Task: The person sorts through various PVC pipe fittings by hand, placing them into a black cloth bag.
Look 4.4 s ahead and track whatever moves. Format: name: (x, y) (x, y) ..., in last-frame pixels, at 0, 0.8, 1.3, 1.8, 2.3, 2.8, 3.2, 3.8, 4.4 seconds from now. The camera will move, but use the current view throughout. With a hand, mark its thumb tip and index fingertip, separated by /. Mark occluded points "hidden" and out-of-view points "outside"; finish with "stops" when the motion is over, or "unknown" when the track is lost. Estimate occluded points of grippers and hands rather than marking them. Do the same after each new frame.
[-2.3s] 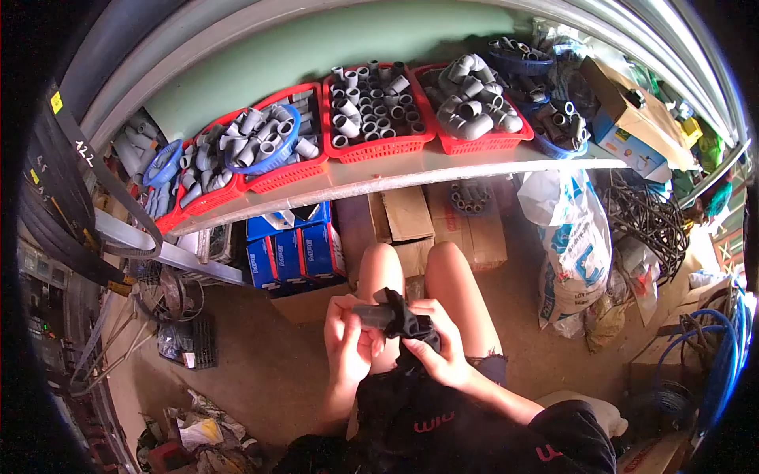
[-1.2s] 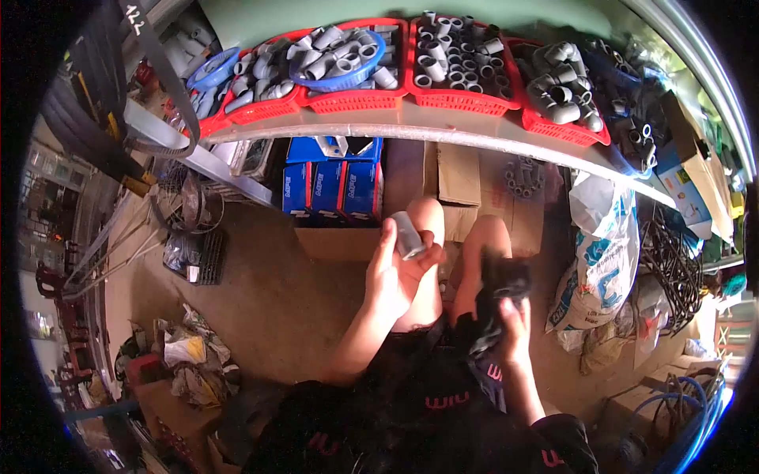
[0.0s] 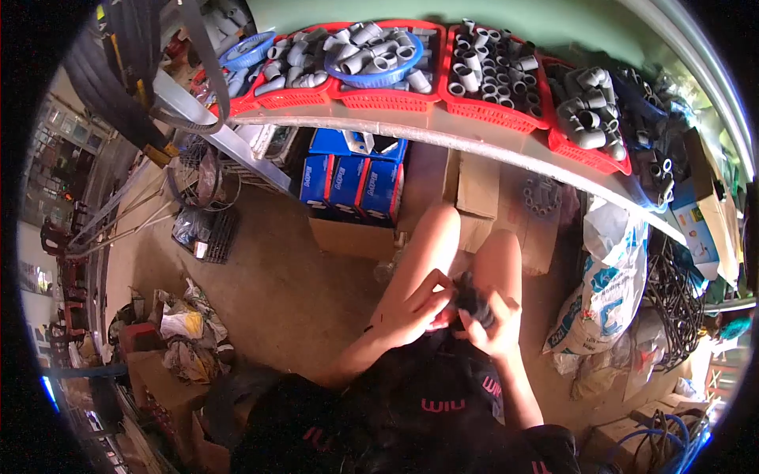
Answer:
black cloth: (472, 303) (503, 282) (451, 315) (483, 304) (440, 290) (447, 310) (473, 331) (527, 308) (509, 293)
gray PVC pipe coupling: (446, 301) (450, 264) (440, 287) (403, 238) (436, 261) (454, 288) (450, 315) (350, 165) hidden
left hand: (447, 299)/(452, 296) (429, 265)/(446, 252) (442, 282)/(437, 271) (389, 218)/(415, 217) (408, 254)/(436, 256) (437, 278)/(435, 275) (441, 296)/(444, 286) (348, 169)/(350, 149) (351, 106)/(316, 95)
right hand: (465, 312)/(472, 291) (508, 289)/(504, 270) (444, 332)/(442, 326) (481, 322)/(473, 306) (434, 313)/(453, 274) (454, 332)/(459, 300) (476, 315)/(463, 316) (548, 293)/(530, 289) (545, 277)/(517, 262)

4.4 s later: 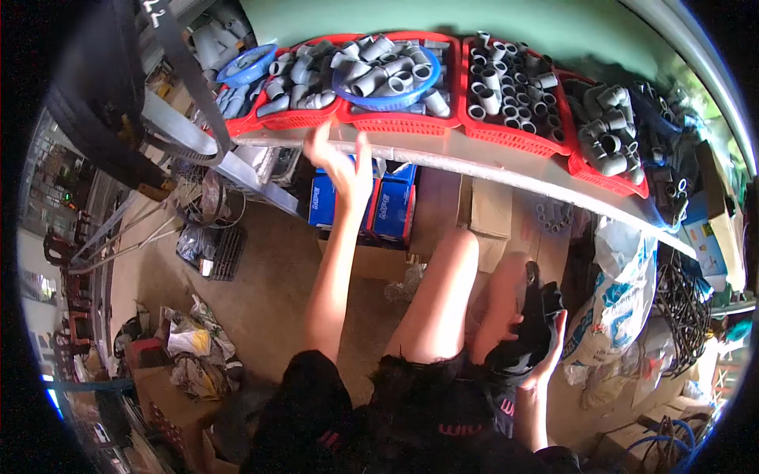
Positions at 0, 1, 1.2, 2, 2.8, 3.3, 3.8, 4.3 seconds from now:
black cloth: (530, 329) (501, 333) (510, 337) (524, 339) (552, 347) (514, 337) (512, 338) (529, 327)
gray PVC pipe coupling: hidden (473, 325) (480, 347) hidden (478, 299) (484, 338) (478, 357) (481, 333)
left hand: (365, 134)/(327, 123) (498, 337)/(489, 322) (490, 351)/(487, 340) (516, 321)/(512, 318) (454, 268)/(477, 253) (484, 316)/(496, 313) (482, 380)/(480, 346) (466, 323)/(477, 323)
right hand: (565, 313)/(539, 300) (483, 354)/(504, 316) (516, 330)/(519, 316) (507, 352)/(542, 318) (590, 330)/(556, 320) (507, 347)/(521, 337) (510, 336)/(515, 345) (544, 323)/(542, 309)

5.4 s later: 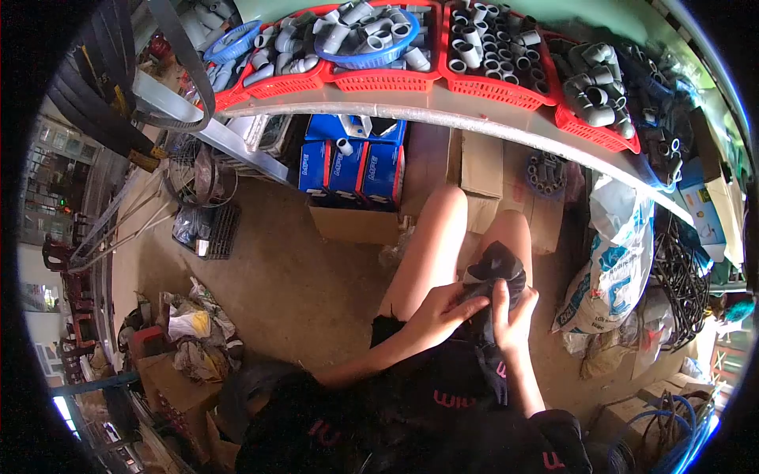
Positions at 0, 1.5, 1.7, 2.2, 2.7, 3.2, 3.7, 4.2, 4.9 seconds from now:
black cloth: (495, 273) (495, 268) (495, 268) (496, 268) (495, 268) (501, 265) (462, 268) (506, 259) (491, 243)
gray PVC pipe coupling: (474, 293) (476, 288) (475, 288) (475, 289) (475, 288) (477, 286) (464, 283) (452, 279) (399, 214)
left hand: (486, 299)/(476, 309) (483, 295)/(478, 304) (483, 295)/(480, 301) (483, 297)/(482, 300) (486, 294)/(481, 303) (484, 296)/(473, 287) (448, 266)/(469, 258) (454, 274)/(469, 273) (377, 196)/(408, 205)
right hand: (501, 281)/(496, 272) (499, 275)/(495, 269) (500, 276)/(497, 268) (500, 278)/(497, 271) (498, 278)/(494, 270) (502, 273)/(502, 273) (455, 289)/(472, 253) (506, 260)/(508, 237) (518, 216)/(501, 215)

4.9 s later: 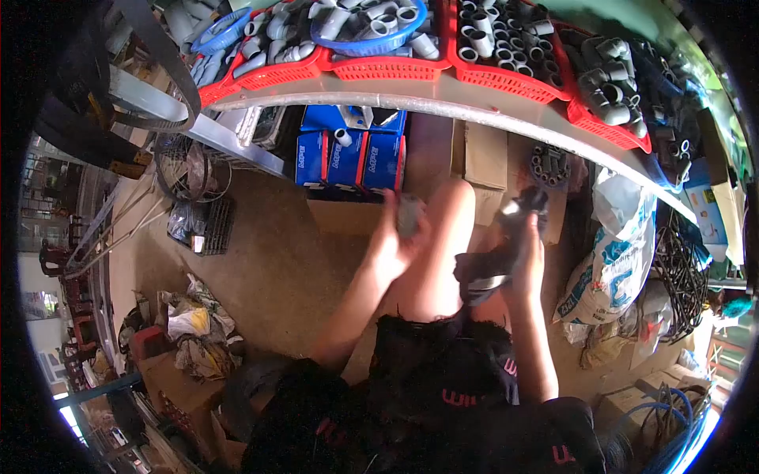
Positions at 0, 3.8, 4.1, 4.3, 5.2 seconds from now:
black cloth: (504, 246) hidden (513, 272) (512, 271) (507, 269)
gray PVC pipe coupling: (408, 216) (336, 152) stops

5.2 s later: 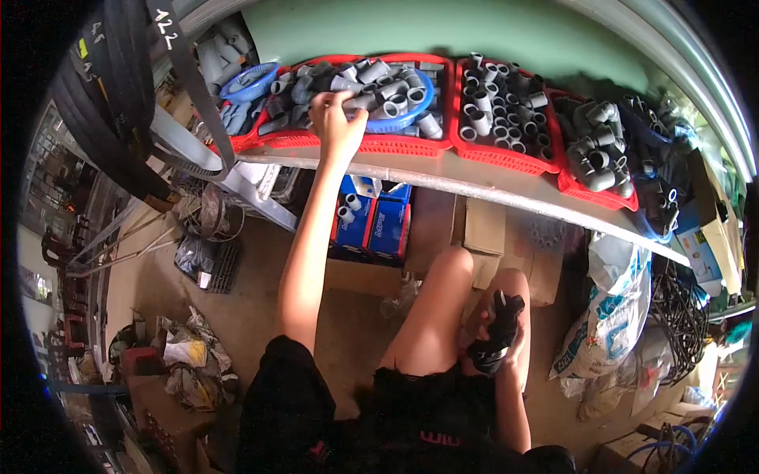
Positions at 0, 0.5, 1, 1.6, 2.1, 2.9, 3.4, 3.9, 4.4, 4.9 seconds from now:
black cloth: (498, 329) (508, 319) (492, 312) (543, 308) (495, 308) (388, 300) (395, 284) (401, 270) (448, 312) (484, 317)
gray PVC pipe coupling: (358, 103) (455, 265) (472, 348) hidden hidden hidden hidden hidden hidden (431, 300)
left hand: (362, 112)/(351, 93) (440, 254)/(452, 252) (480, 349)/(483, 327) (471, 346)/(472, 346) unknown
right hand: (521, 318)/(498, 304) (513, 326)/(511, 301) (507, 316)/(518, 297) (533, 296)/(560, 273) unknown

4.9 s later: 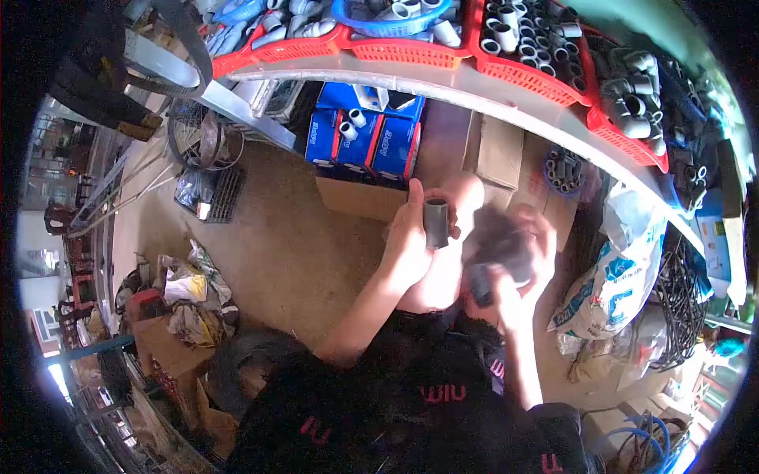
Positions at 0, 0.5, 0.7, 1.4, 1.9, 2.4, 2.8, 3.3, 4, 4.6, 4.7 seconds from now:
black cloth: (498, 252) (508, 243) (540, 270) (531, 278) (531, 276) (525, 252) (515, 265) (527, 280) (536, 283) (499, 310) (503, 307)
gray PVC pipe coupling: (436, 223) (448, 272) (386, 198) (354, 142) stops
gray PVC pipe coupling: hidden hidden hidden hidden (393, 10) (485, 251) (511, 304) (516, 307) (509, 305) (508, 250) (508, 255)
left hand: (412, 184)/(449, 210) (424, 221)/(452, 247) (362, 174)/(392, 182) (363, 137)/(334, 131) (405, 15)/(397, 0) (503, 235)/(506, 213) (510, 311)/(522, 292) (505, 319)/(528, 304) (503, 315)/(510, 291) (500, 267)/(514, 228) (493, 265)/(517, 228)
right hand: (486, 263)/(510, 243) (514, 230)/(518, 223) (558, 244)/(544, 237) (546, 269)/(529, 259) (548, 266)/(531, 256) (512, 274)/(558, 234) (504, 272)/(507, 247) (536, 274)/(532, 255) (551, 268)/(530, 266) (495, 302)/(506, 275) (514, 288)/(501, 270)

